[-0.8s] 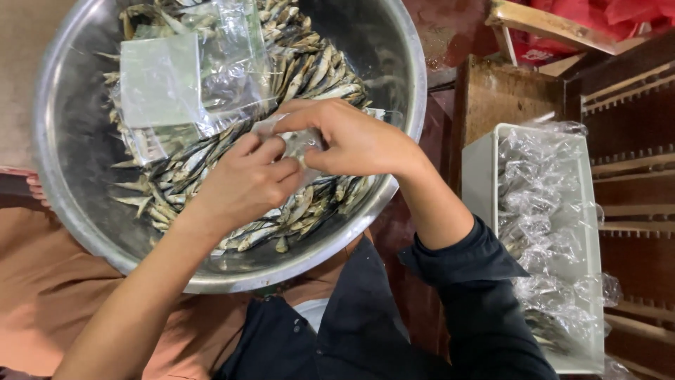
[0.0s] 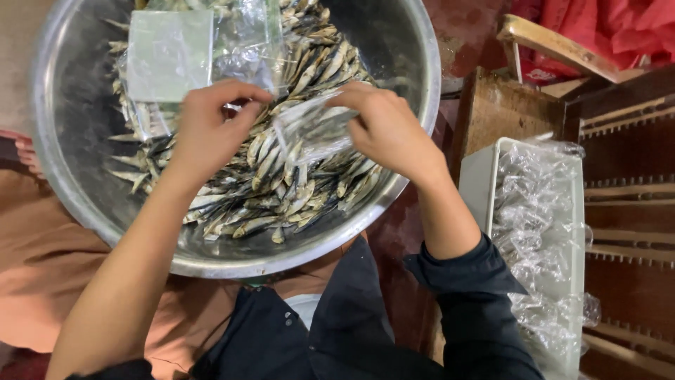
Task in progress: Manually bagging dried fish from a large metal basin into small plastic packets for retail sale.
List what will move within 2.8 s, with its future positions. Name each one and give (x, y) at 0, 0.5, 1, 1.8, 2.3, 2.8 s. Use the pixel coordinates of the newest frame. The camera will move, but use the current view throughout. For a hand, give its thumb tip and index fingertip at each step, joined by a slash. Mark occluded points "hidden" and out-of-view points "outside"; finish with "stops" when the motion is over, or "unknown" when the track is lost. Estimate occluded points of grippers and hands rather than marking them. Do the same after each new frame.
small clear plastic bag: (314, 129) (334, 119) (330, 109) (309, 116) (314, 114) (308, 117)
left hand: (261, 113)/(277, 106) (268, 144)/(263, 149) (216, 114)/(222, 112) (313, 126)/(316, 134) (304, 131)/(303, 135) (313, 129)/(311, 136)
right hand: (361, 121)/(326, 112) (379, 119)/(344, 100) (365, 112)/(344, 87) (321, 133)/(299, 106) (322, 134)/(299, 106) (307, 139)/(275, 117)

